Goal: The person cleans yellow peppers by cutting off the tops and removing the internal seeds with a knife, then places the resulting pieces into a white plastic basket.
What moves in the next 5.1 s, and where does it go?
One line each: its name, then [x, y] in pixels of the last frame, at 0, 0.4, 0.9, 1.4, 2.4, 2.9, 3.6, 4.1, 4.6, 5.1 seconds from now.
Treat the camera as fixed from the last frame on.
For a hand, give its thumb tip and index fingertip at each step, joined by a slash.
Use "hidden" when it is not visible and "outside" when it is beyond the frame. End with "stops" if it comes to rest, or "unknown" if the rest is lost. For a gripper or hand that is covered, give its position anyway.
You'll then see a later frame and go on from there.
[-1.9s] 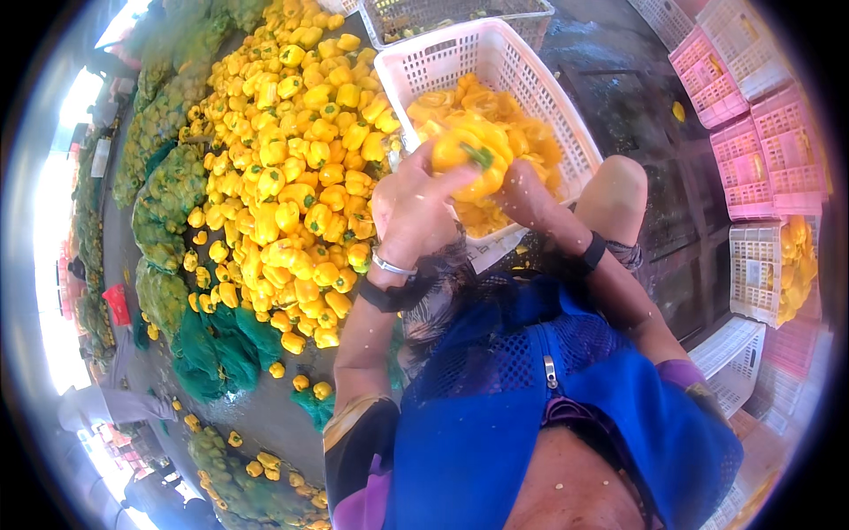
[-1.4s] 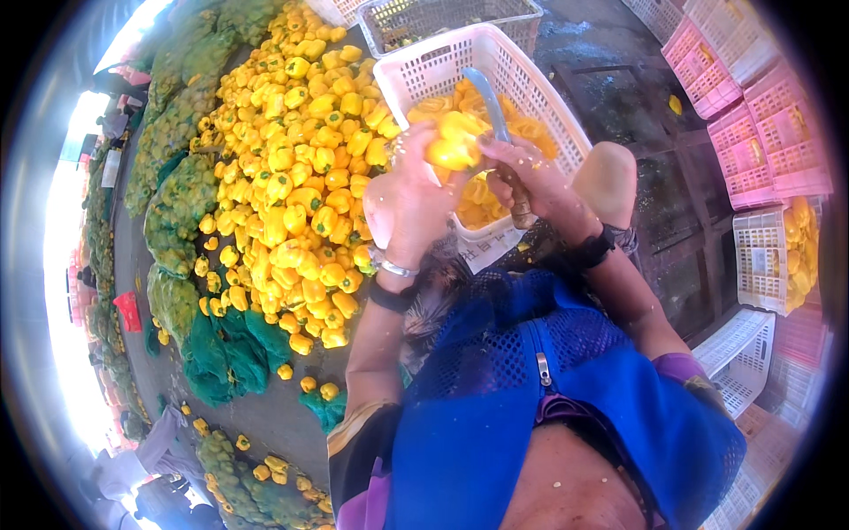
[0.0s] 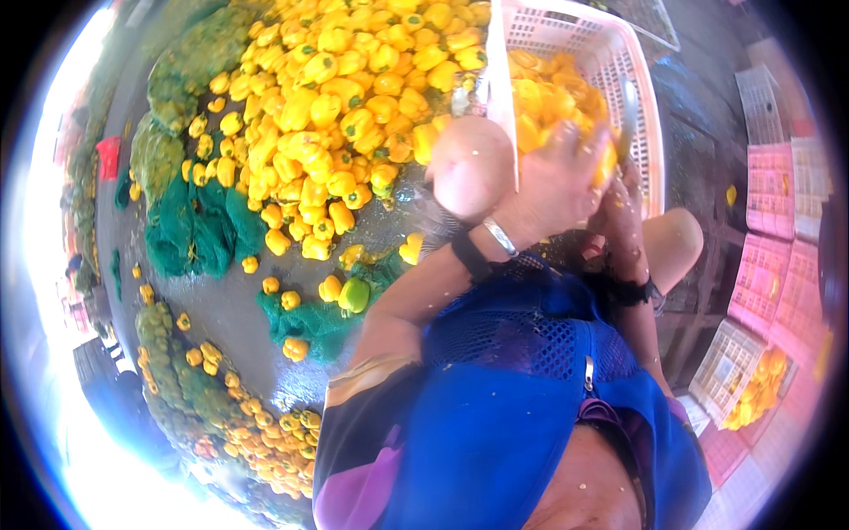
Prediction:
curved knife: hidden [656, 56] [623, 81] [605, 79] [554, 72] [601, 83] [602, 64] [643, 67] [638, 52] [634, 40]
yellow bell pepper: hidden [442, 130] [442, 130] [461, 129] [543, 52] [598, 23] [589, 89] [585, 85] [612, 84] hidden
left hand: [603, 180]/[604, 127] [613, 110]/[588, 47] [435, 128]/[420, 129] [463, 131]/[443, 123] [544, 72]/[531, 39] [571, 7]/outside [591, 91]/[574, 69] [576, 81]/[588, 67] [623, 109]/[611, 51] [439, 118]/[419, 118]
right hand: [604, 160]/[599, 136] [651, 77]/[635, 73] [599, 79]/[599, 74] [585, 91]/[582, 87] [553, 113]/[549, 80] [586, 105]/[578, 88] [591, 99]/[596, 82] [626, 87]/[613, 87] [641, 27]/[634, 36] [611, 43]/[612, 38]

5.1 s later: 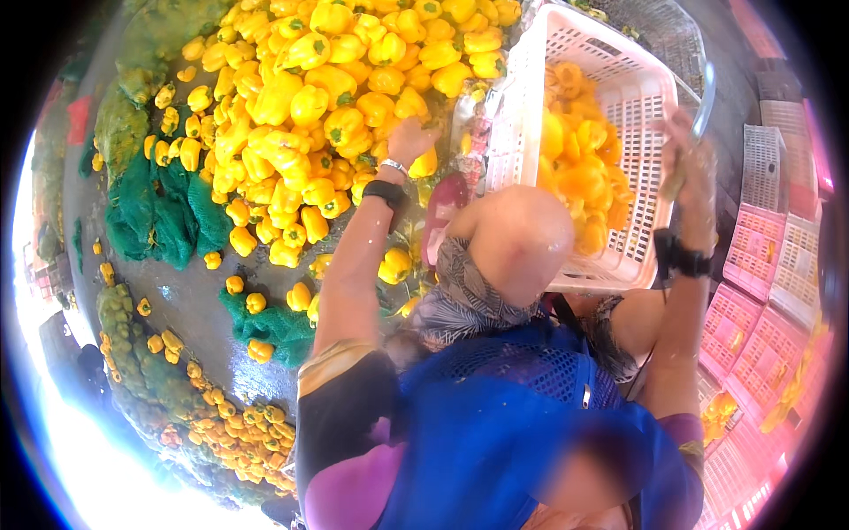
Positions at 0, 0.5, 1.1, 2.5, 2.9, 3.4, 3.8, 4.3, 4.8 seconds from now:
curved knife: [698, 126] [674, 139] [649, 148] [609, 166] [718, 182] [708, 172] [733, 191] [687, 181] [650, 176]
yellow bell pepper: [423, 162] [433, 157] [445, 151] [731, 173] [691, 204] [687, 256] [689, 268] hidden hidden
yellow bell pepper: hidden hidden hidden hidden hidden hidden hidden [360, 154] [352, 120]
left hand: [445, 129]/[421, 122] [437, 151]/[404, 133] [445, 140]/[417, 132] [673, 120]/[671, 75] [667, 123]/[652, 95] [693, 189]/[684, 186] [693, 194]/[694, 194] [594, 117]/[562, 76] [365, 127]/[349, 132]
right hand: [675, 122]/[673, 109] [646, 150]/[641, 137] [627, 159]/[618, 147] [603, 195]/[605, 176] [685, 212]/[693, 167] [670, 223]/[673, 178] [707, 215]/[692, 201] [754, 64]/[741, 48] [622, 187]/[618, 171]

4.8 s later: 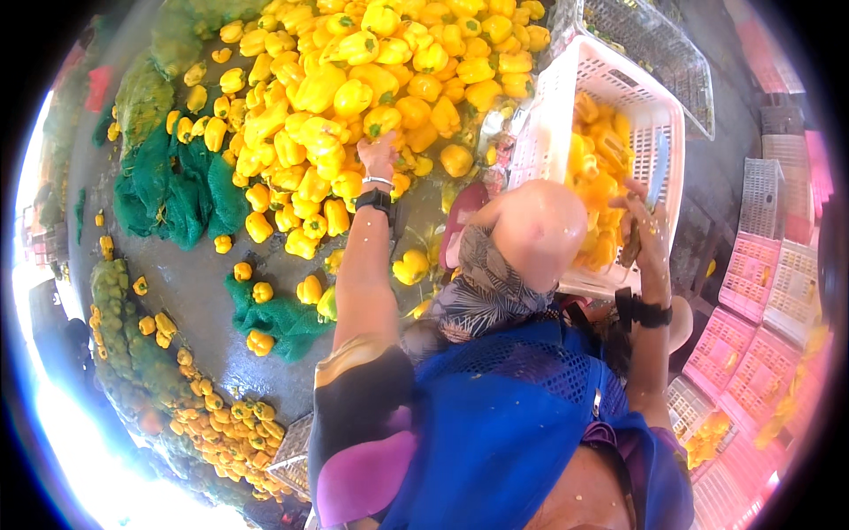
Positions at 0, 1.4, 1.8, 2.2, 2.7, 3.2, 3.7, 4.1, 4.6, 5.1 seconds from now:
curved knife: [655, 185] [661, 189] [659, 246] [660, 266] [624, 240] [591, 247] [649, 249] [661, 255] [677, 263] [674, 230]
yellow bell pepper: [382, 123] [658, 179] [683, 274] [664, 293] [647, 270] [668, 282] [618, 294] [613, 294] [591, 317] [617, 285]
left hand: [393, 131]/[376, 135] [621, 173]/[597, 104] [645, 253]/[644, 172] [629, 268]/[637, 214] [619, 259]/[609, 208] [640, 247]/[642, 207] [613, 242]/[615, 233] [617, 309]/[607, 255] [605, 305]/[633, 281] [617, 294]/[625, 248]
right hand: [632, 195]/[628, 182] [644, 200]/[623, 175] [638, 269]/[621, 243] [636, 290]/[634, 259] [605, 277]/[635, 243] [584, 272]/[601, 250] [621, 281]/[642, 243] [601, 284]/[623, 260] [640, 299]/[631, 268] [631, 254]/[643, 236]

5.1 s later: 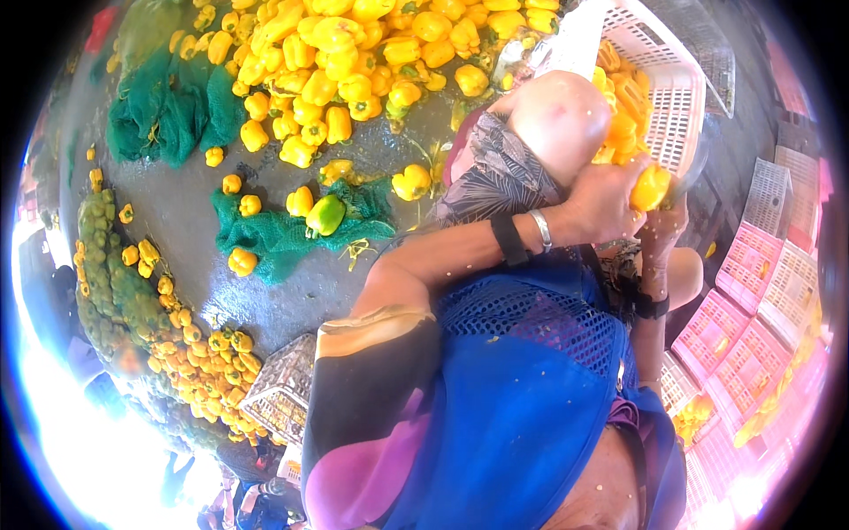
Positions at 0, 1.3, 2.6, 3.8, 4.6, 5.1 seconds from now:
curved knife: [695, 166] [685, 146] [640, 140] [688, 164] [715, 156] [691, 110]
yellow bell pepper: [411, 182] [411, 164] [709, 188] [677, 146] [685, 102] hidden
left hand: [641, 213]/[650, 165] [416, 174]/[405, 166] [682, 186]/[676, 144] [671, 143]/[652, 129] [700, 139]/[670, 99] [395, 15]/outside
right hand: [652, 181]/[663, 169] [655, 149]/[653, 135] [627, 173]/[635, 155] [653, 174]/[676, 152] [724, 143]/[715, 129] [672, 103]/[668, 91]

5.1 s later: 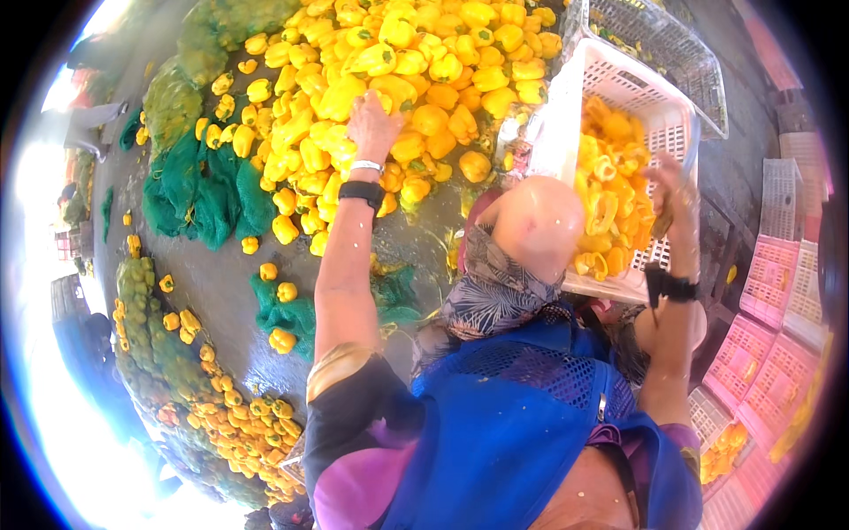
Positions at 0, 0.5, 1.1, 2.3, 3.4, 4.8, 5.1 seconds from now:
curved knife: [682, 170] [654, 202] [650, 176] [646, 231] [702, 251] [688, 244] [678, 222]
yellow bell pepper: [342, 97] [350, 96] [626, 153] [656, 233] [651, 244] [642, 266] [652, 268]
left hand: [400, 116]/[375, 97] [397, 108]/[384, 92] [619, 178]/[610, 102] [655, 231]/[637, 202] [642, 210]/[642, 210] [641, 250]/[634, 231] [649, 272]/[648, 248]
right hand: [661, 170]/[659, 153] [633, 206]/[629, 194] [637, 183]/[614, 164] [629, 266]/[663, 234] [667, 260]/[686, 233] [669, 260]/[654, 256] [652, 229]/[649, 227]

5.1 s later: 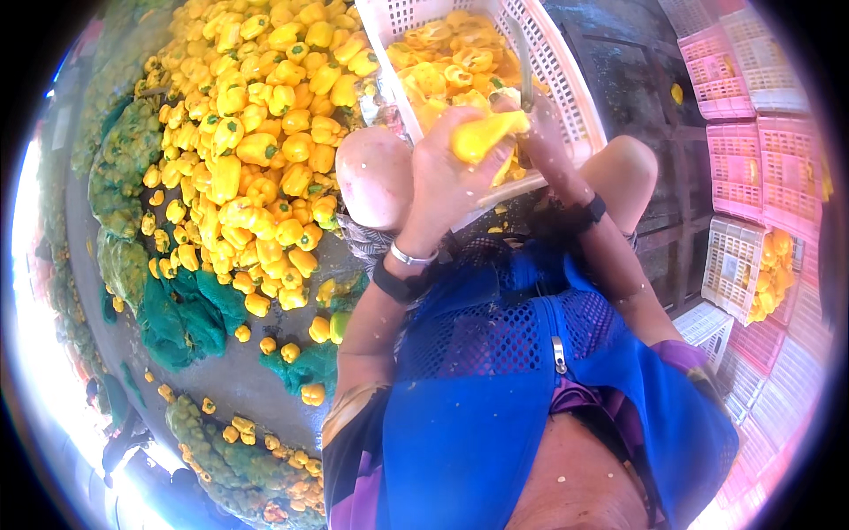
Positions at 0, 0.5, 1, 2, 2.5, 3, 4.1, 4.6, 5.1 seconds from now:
curved knife: [525, 73] [544, 45] [512, 80] outside [525, 16] [488, 32] [440, 32] [453, 36] [475, 74]
yellow bell pepper: [486, 138] [490, 110] hidden hidden hidden hidden hidden hidden hidden
yellow bell pepper: hidden hidden [358, 154] [358, 154] [358, 154] [360, 147] [458, 31] [498, 55] [446, 25]
left hand: [508, 142]/[491, 122] [522, 133]/[479, 92] [473, 81]/[492, 110] [484, 52]/[449, 52] [359, 141]/[361, 167] [363, 147]/[356, 152] [438, 64]/[415, 35] [475, 82]/[477, 59] [402, 40]/[395, 16]
right hand: [499, 100]/[502, 100] [542, 46]/[527, 61] [505, 101]/[494, 96] outside [499, 35]/[497, 30] [472, 53]/[466, 50] [461, 81]/[451, 66] [470, 98]/[458, 75] [472, 96]/[463, 85]

